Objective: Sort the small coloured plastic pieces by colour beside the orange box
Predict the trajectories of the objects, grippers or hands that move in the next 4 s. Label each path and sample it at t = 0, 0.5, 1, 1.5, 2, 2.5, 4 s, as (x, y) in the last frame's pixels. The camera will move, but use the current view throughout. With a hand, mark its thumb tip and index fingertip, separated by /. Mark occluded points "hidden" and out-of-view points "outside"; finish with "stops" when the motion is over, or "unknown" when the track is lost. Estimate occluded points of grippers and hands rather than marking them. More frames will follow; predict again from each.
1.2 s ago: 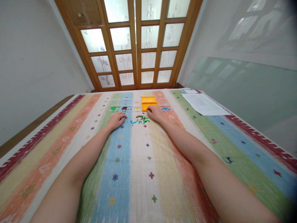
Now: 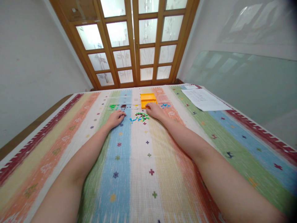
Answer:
small blue plastic piece: hidden hidden hidden hidden hidden (127, 112) (134, 115)
left hand: (124, 116)/(127, 116) (121, 112)/(124, 112) (124, 116)/(127, 116) (129, 120)/(133, 119) (129, 120)/(131, 120) (128, 112)/(126, 111) (133, 116)/(134, 115)
right hand: (148, 109)/(146, 108) (147, 106)/(145, 103) (147, 106)/(145, 103) (147, 107)/(145, 104) (147, 107)/(145, 105) (145, 108)/(144, 107) (135, 116)/(135, 117)

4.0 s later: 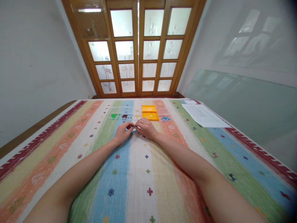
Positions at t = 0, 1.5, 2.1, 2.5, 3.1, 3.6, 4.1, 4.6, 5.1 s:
small blue plastic piece: (134, 126) (149, 117) hidden hidden hidden hidden hidden hidden hidden
small green plastic piece: hidden hidden hidden (139, 128) (125, 121) (115, 117) hidden hidden hidden
left hand: (133, 128)/(134, 127) (139, 132)/(142, 126) (139, 130)/(141, 127) (138, 131)/(141, 129) (120, 118)/(122, 115) (116, 119)/(116, 114) (135, 129)/(139, 129) (136, 131)/(140, 129) (137, 131)/(141, 130)
right hand: (135, 128)/(135, 129) (149, 118)/(149, 120) (149, 119)/(148, 121) stops

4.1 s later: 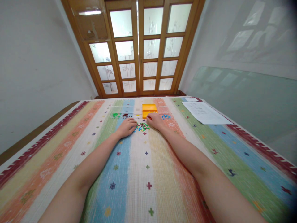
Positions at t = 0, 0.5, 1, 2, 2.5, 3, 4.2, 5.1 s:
left hand: (136, 127)/(139, 127) (137, 129)/(141, 127) (137, 129)/(142, 127) (138, 128)/(142, 127) (129, 119)/(132, 116) (125, 118)/(127, 115) (137, 128)/(140, 125) (135, 125)/(139, 124)

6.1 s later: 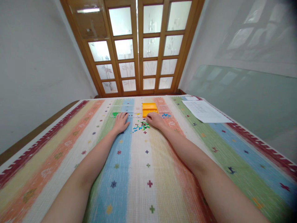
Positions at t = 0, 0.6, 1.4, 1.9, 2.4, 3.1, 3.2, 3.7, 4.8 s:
left hand: (129, 122)/(129, 114) (130, 123)/(132, 118) (130, 123)/(132, 120) stops
right hand: (148, 118)/(147, 119) (143, 121)/(143, 121) (138, 128)/(135, 126) (137, 127)/(134, 126) (139, 123)/(136, 121) (142, 120)/(139, 118) (142, 120)/(139, 118) (142, 120)/(140, 118) (141, 121)/(140, 120)

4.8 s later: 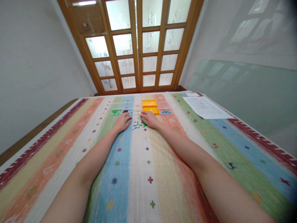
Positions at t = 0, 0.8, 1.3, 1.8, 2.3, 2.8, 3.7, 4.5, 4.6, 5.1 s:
left hand: (130, 121)/(133, 119) (130, 121)/(133, 119) (130, 121)/(133, 119) (130, 121)/(133, 119) (130, 121)/(132, 119) (130, 121)/(132, 119) (130, 121)/(132, 118) (130, 119)/(132, 113) (130, 119)/(132, 113) (135, 123)/(137, 124)
right hand: (141, 119)/(140, 118) (141, 119)/(140, 119) (141, 119)/(140, 119) (141, 119)/(140, 119) (141, 119)/(140, 119) (141, 119)/(140, 119) (141, 118)/(140, 115) (143, 116)/(141, 111) stops

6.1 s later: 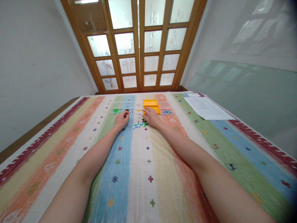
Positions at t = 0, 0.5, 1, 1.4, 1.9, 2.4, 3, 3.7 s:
left hand: (128, 116)/(130, 115) (126, 115)/(127, 108) (138, 123)/(141, 123) (139, 124)/(142, 124) (132, 116)/(136, 114) (129, 115)/(132, 112) (134, 119)/(136, 117) (129, 116)/(131, 117)
right hand: (143, 115)/(142, 111) (143, 115)/(142, 111) (144, 115)/(142, 111) (144, 115)/(142, 111) (143, 115)/(141, 111) (145, 115)/(143, 112) (147, 116)/(146, 116) (143, 112)/(141, 112)

